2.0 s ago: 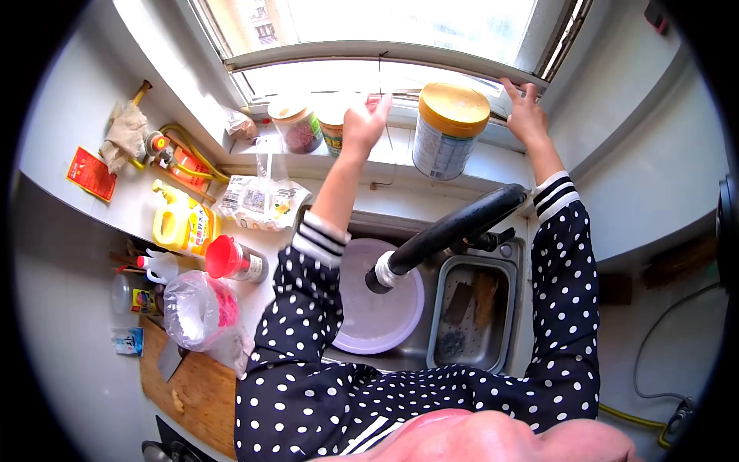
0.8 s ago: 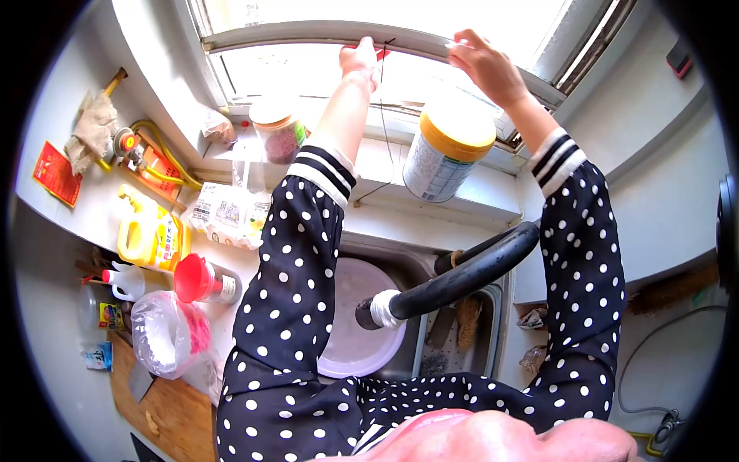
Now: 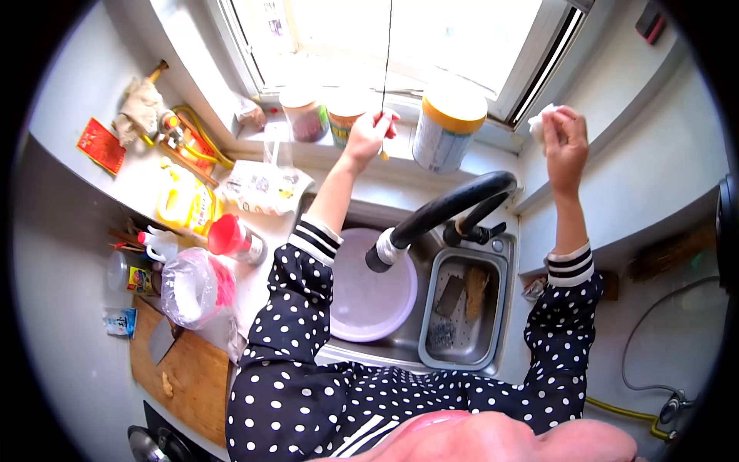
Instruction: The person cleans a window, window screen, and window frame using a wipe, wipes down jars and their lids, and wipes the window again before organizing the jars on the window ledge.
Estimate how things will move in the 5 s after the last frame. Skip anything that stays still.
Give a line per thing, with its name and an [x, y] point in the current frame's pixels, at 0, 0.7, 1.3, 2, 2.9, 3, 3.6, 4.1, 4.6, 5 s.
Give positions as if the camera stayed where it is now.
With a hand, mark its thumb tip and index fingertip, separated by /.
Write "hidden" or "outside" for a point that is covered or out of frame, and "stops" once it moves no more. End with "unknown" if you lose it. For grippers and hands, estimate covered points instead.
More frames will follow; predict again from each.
white wipe: [543, 122] [557, 184] [445, 353] [428, 352] [526, 174] [521, 161] [513, 155] [473, 165] [494, 169] [518, 102]
left hand: [390, 115]/[399, 121] [382, 102]/[378, 79] [439, 365]/[443, 337] [423, 352]/[412, 345] [406, 328]/[408, 314] [395, 324]/[397, 310] [378, 307]/[380, 301] [319, 242]/[329, 235] [416, 166]/[410, 141] [457, 137]/[421, 85]
right hand: [545, 116]/[548, 113] [586, 165]/[568, 163] [463, 321]/[443, 324] [439, 357]/[433, 335] [520, 178]/[533, 173] [514, 165]/[528, 159] [503, 162]/[505, 157] [482, 174]/[478, 167] [493, 174]/[495, 166] [513, 105]/[518, 101]

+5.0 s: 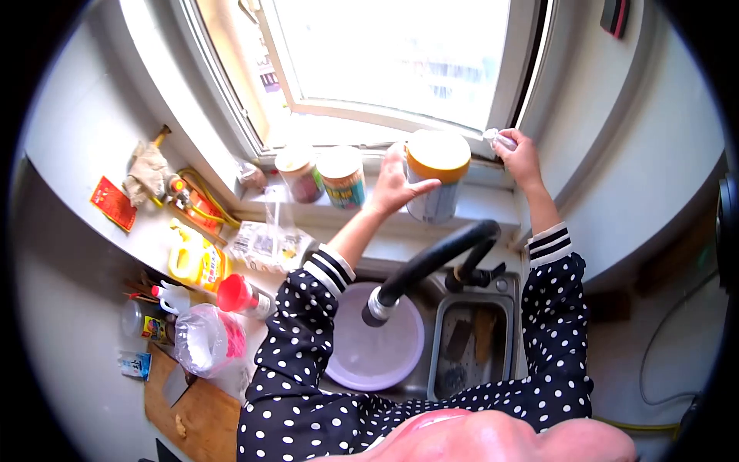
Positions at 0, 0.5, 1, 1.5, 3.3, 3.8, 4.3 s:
white wipe: [498, 139] [453, 135] [427, 146] [444, 134] hidden hidden hidden
large tin can with yellow lid: [435, 176] [436, 177] [435, 181] [436, 179] [420, 172] hidden hidden
left hand: [438, 186]/[400, 140] [445, 176]/[406, 134] [447, 178]/[417, 138] [447, 177]/[410, 134] [425, 166]/[411, 135] unknown
right hand: [493, 143]/[498, 137] [450, 139]/[451, 139] [440, 159]/[430, 153] [445, 140]/[439, 139] [462, 152]/[445, 143] unknown

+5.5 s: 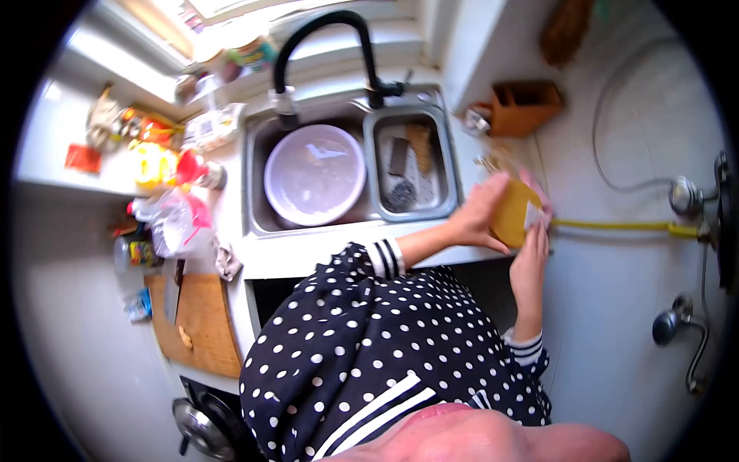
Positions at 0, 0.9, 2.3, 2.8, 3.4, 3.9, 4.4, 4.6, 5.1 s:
white wipe: [535, 216] [523, 199] [518, 193] [506, 215] [514, 193] [500, 212] [514, 189] [524, 202] [498, 215]
large tin can with yellow lid: [510, 213] [504, 214] [515, 215] [513, 213] [507, 209] [499, 206] [501, 209] [501, 206] [497, 203]
right hand: [527, 244]/[536, 217] [522, 226]/[522, 204] [509, 220]/[508, 198] [518, 236]/[534, 206] [525, 231]/[527, 212] [519, 230]/[524, 209] [517, 229]/[524, 210] [518, 230]/[524, 210] [530, 235]/[545, 210]

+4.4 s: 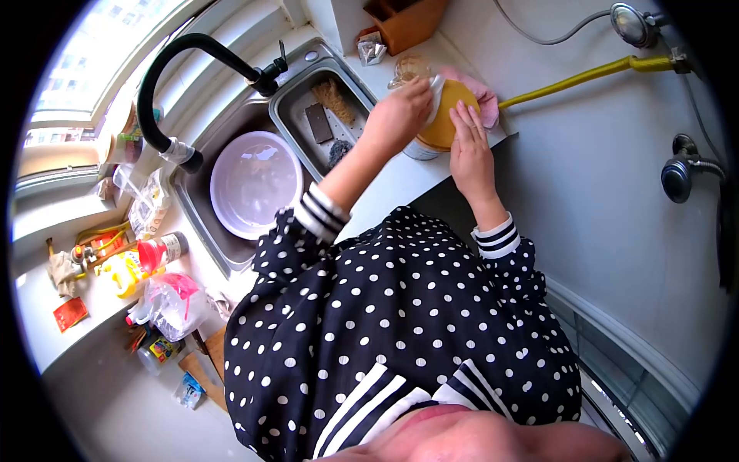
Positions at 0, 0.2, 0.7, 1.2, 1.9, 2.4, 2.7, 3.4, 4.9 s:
white wipe: [433, 96] [451, 104] [430, 131] hidden hidden [364, 142] [269, 126] [180, 2] [184, 8]
left hand: [429, 112]/[432, 99] [438, 125]/[441, 111] [429, 147]/[437, 126] [452, 138]/[446, 95] [414, 100]/[408, 82] [325, 148]/[308, 114] [169, 190]/[163, 182] [154, 68]/[147, 59] [176, 62]/[163, 48]
right hand: [459, 134]/[456, 111] [460, 135]/[456, 112] [476, 134]/[479, 101] [449, 154]/[457, 116] [440, 113]/[435, 87] [376, 117]/[354, 113] [272, 128]/[265, 108] [178, 5]/outside [187, 4]/[188, 5]

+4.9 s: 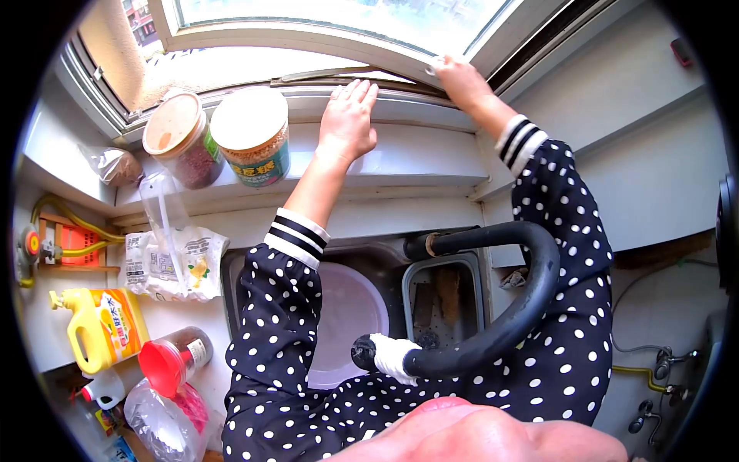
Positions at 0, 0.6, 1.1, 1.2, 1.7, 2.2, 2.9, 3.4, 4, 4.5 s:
white wipe: [435, 68] [508, 26] [465, 77] [481, 61] [521, 13] [506, 33] [540, 101] outside [282, 439] [347, 38]
left hand: [368, 123]/[374, 85] [366, 126]/[373, 86] [366, 127]/[374, 84] [367, 128]/[374, 84] [368, 130]/[375, 83] [367, 131]/[375, 84] [425, 118]/[420, 88] outside [284, 437]/[269, 423] [334, 37]/[336, 26]
right hand: [446, 70]/[441, 68] [503, 46]/[499, 33] [482, 84]/[478, 77] [488, 76]/[483, 70] [520, 33]/[519, 17] [511, 51]/[511, 39] [566, 106]/[545, 83] outside outside/[300, 431] [388, 402]/[380, 393]

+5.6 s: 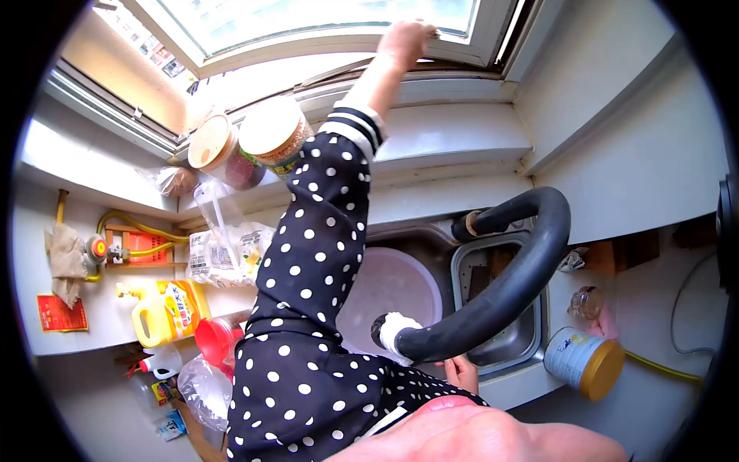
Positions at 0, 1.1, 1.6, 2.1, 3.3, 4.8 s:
white wipe: [431, 35] hidden hidden hidden [363, 39] [347, 273]
left hand: [423, 30]/[427, 28] [449, 37]/[451, 40] [335, 25]/[334, 28] [334, 20]/[337, 25] [358, 41]/[361, 32] [213, 46]/[212, 31]
right hand: [448, 358]/[440, 350] [456, 359]/[449, 351] [454, 353]/[449, 348] [441, 353]/[440, 344] [506, 371]/[503, 352] [392, 279]/[328, 231]

